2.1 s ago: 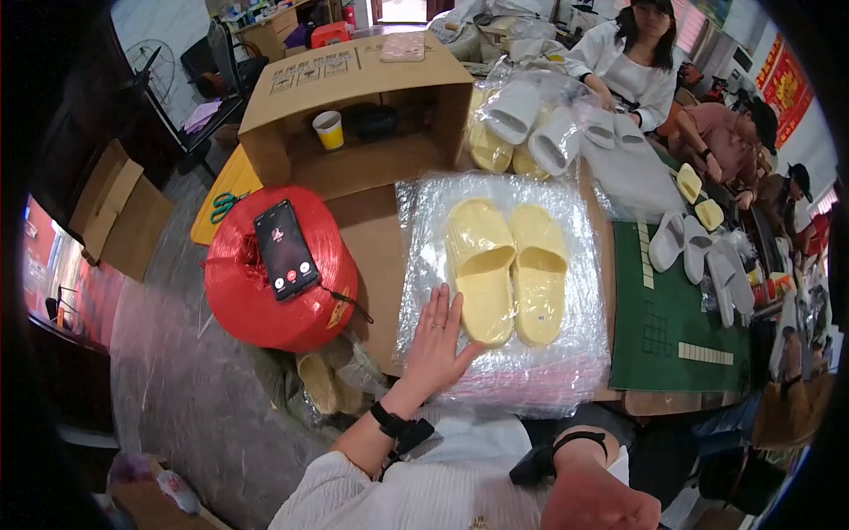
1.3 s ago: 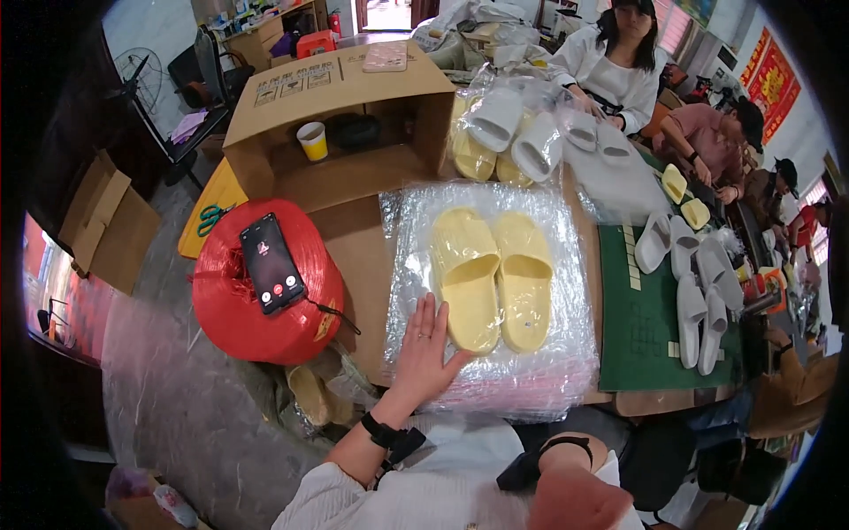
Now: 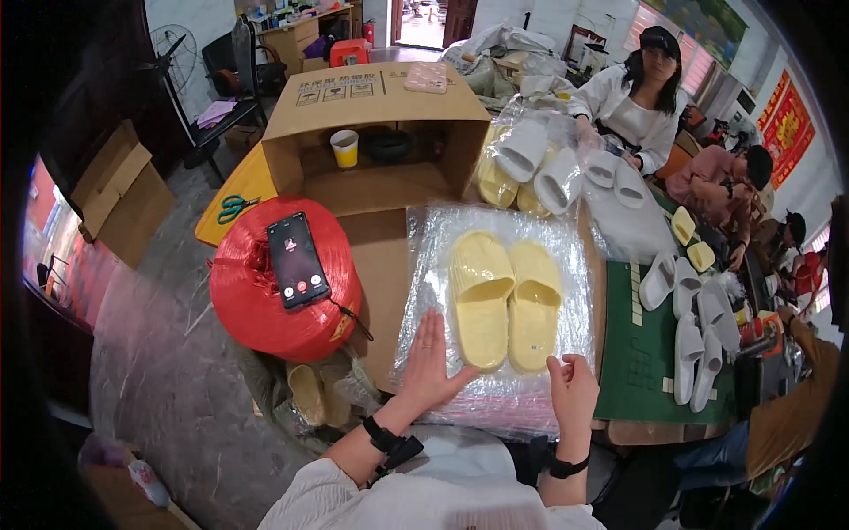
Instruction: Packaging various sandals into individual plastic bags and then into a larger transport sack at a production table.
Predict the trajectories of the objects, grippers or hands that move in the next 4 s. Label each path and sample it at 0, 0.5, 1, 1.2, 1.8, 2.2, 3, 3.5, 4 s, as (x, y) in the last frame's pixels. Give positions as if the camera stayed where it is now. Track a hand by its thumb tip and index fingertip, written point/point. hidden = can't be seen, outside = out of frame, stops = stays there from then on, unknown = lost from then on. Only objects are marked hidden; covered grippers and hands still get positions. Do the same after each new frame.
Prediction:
bagged pair of yellow sandals: (507, 299) (507, 299) (507, 299) (507, 299) (517, 294) (544, 311) (332, 433) (295, 386) (321, 384)
right hand: (552, 361)/(567, 357) (536, 361)/(559, 348) (567, 371)/(561, 359) (575, 353)/(560, 347) (548, 373)/(545, 349) (560, 395)/(558, 367) (494, 417)/(491, 393) (510, 383)/(510, 377) (510, 383)/(510, 378)

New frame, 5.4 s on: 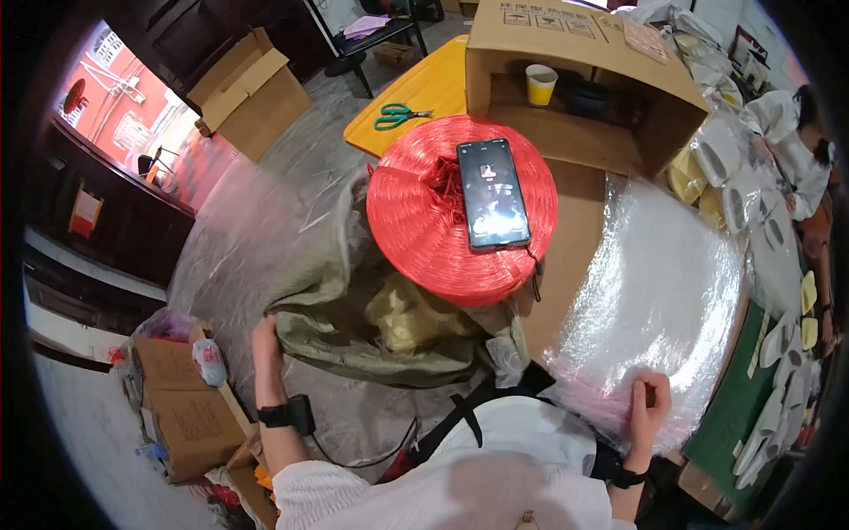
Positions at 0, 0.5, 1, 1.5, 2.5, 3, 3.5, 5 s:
green woven sack: (365, 318) (410, 343) (418, 341) (422, 361) (413, 352) (419, 349) (417, 340) (417, 340)
pair of light grey sandals: (761, 441) (761, 441) (761, 441) (761, 441) (761, 441) (761, 441) (761, 441) (720, 435)
left hand: (267, 314)/(278, 315) (439, 375)/(440, 356) (451, 358)/(457, 348) (487, 404)/(509, 389) (484, 377)/(484, 375) (491, 356)/(484, 353) (548, 439)/(564, 429) (617, 367)/(637, 331)
right hand: (639, 383)/(640, 383) (637, 383)/(639, 382) (636, 384)/(638, 383) (636, 383)/(637, 382) (633, 382)/(636, 380) (627, 381)/(629, 377) (627, 381)/(631, 373) (712, 440)/(716, 445)

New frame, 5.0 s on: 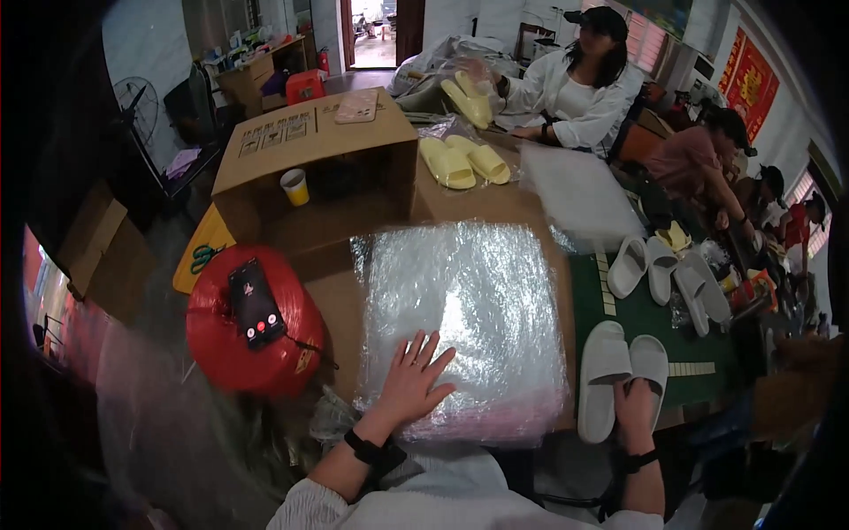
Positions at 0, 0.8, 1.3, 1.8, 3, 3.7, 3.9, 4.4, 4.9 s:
pair of light grey sandals: (621, 378) (517, 355) (493, 353) (492, 354) (598, 422) (592, 423) (574, 434) (502, 442) (521, 417)
left hand: (453, 387)/(453, 351) (468, 378)/(465, 342) (465, 378)/(462, 345) (465, 378)/(463, 347) (450, 408)/(452, 370) (457, 383)/(461, 364) (442, 365)/(451, 360) (460, 378)/(467, 350) (465, 393)/(484, 364)
right hand: (622, 384)/(632, 385) (541, 367)/(544, 360) (499, 368)/(513, 348) (498, 363)/(515, 355) (605, 429)/(607, 417) (600, 432)/(606, 421) (585, 437)/(596, 418) (521, 462)/(523, 432) (534, 438)/(536, 417)

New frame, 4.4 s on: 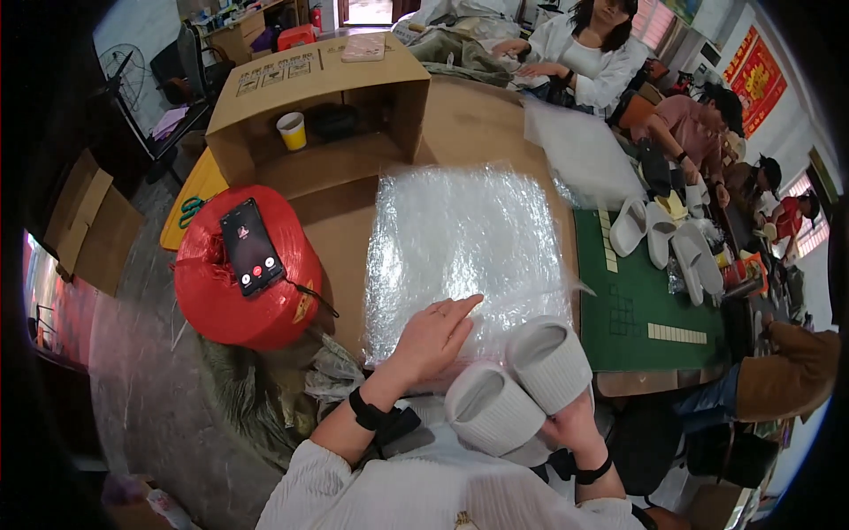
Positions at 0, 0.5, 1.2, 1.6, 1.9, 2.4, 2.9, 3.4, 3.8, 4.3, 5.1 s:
pair of light grey sandals: (520, 391) (535, 366) (495, 282) (453, 260) (454, 257) (455, 252) (457, 241) (454, 249) stops
left hand: (468, 325)/(474, 296) (473, 340)/(493, 310) (497, 394)/(530, 374) (424, 341)/(445, 320) (434, 347)/(455, 324) (414, 342)/(390, 295) (394, 336)/(385, 289) (396, 292)/(381, 274) (413, 314)/(404, 291) (394, 349)/(401, 341) (369, 344)/(371, 344)
right hand: (529, 416)/(531, 383) (540, 391)/(541, 369) (492, 302)/(502, 310) (473, 329)/(499, 283) (476, 340)/(506, 288) (444, 349)/(474, 298) (454, 318)/(484, 283) (552, 366)/(549, 366) (524, 340)/(535, 311) (544, 341)/(546, 315) (523, 339)/(517, 344)

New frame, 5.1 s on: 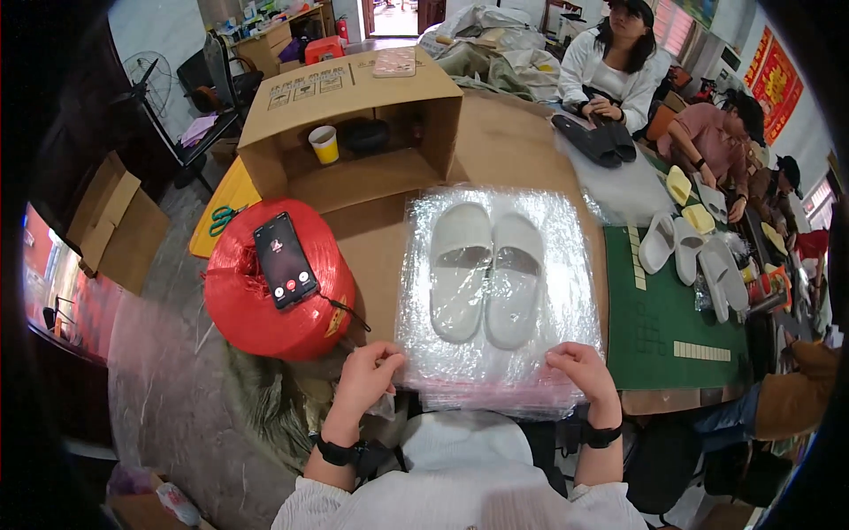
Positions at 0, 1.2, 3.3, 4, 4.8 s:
green woven sack: (281, 404) (281, 404) (320, 400) (282, 398) (282, 398)
pair of light grey sandals: (486, 274) (508, 274) hidden hidden hidden
left hand: (399, 357)/(401, 357) (464, 326)/(463, 312) (362, 409)/(369, 404) (488, 381)/(495, 334) (476, 343)/(474, 308)
right hand: (551, 355)/(545, 359) (540, 344)/(541, 322) (511, 357)/(514, 340) (484, 358)/(489, 339) (627, 245)/(652, 252)

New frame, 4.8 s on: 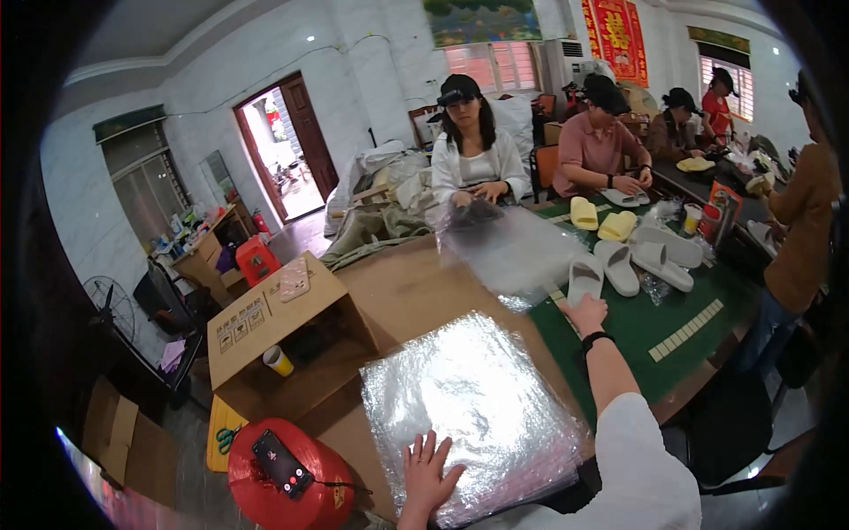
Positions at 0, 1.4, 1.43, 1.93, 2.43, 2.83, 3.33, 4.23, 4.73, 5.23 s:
pair of light grey sandals: (601, 273) (466, 396) (471, 394) (484, 396) (458, 406) (481, 392) (602, 422) (562, 445) (514, 474) (488, 461)
clear plastic bag: (471, 413) (471, 413) (471, 413) (471, 413) (471, 413) (471, 413) (471, 413) (465, 421) (458, 418) (454, 421)
left hand: (464, 466)/(449, 441) (472, 461)/(454, 436) (472, 461)/(454, 436) (471, 461)/(453, 436) (468, 461)/(449, 437) (482, 473)/(454, 434) (489, 471)/(458, 434) (456, 457)/(460, 448) (459, 454)/(461, 440) (514, 490)/(523, 464)
right hand: (562, 305)/(589, 292) (546, 383)/(514, 388) (551, 386)/(524, 388) (551, 406)/(561, 374) (499, 418)/(504, 388) (489, 383)/(501, 379) (620, 415)/(617, 406) (586, 455)/(587, 438) (547, 483)/(554, 468) (522, 473)/(533, 462)

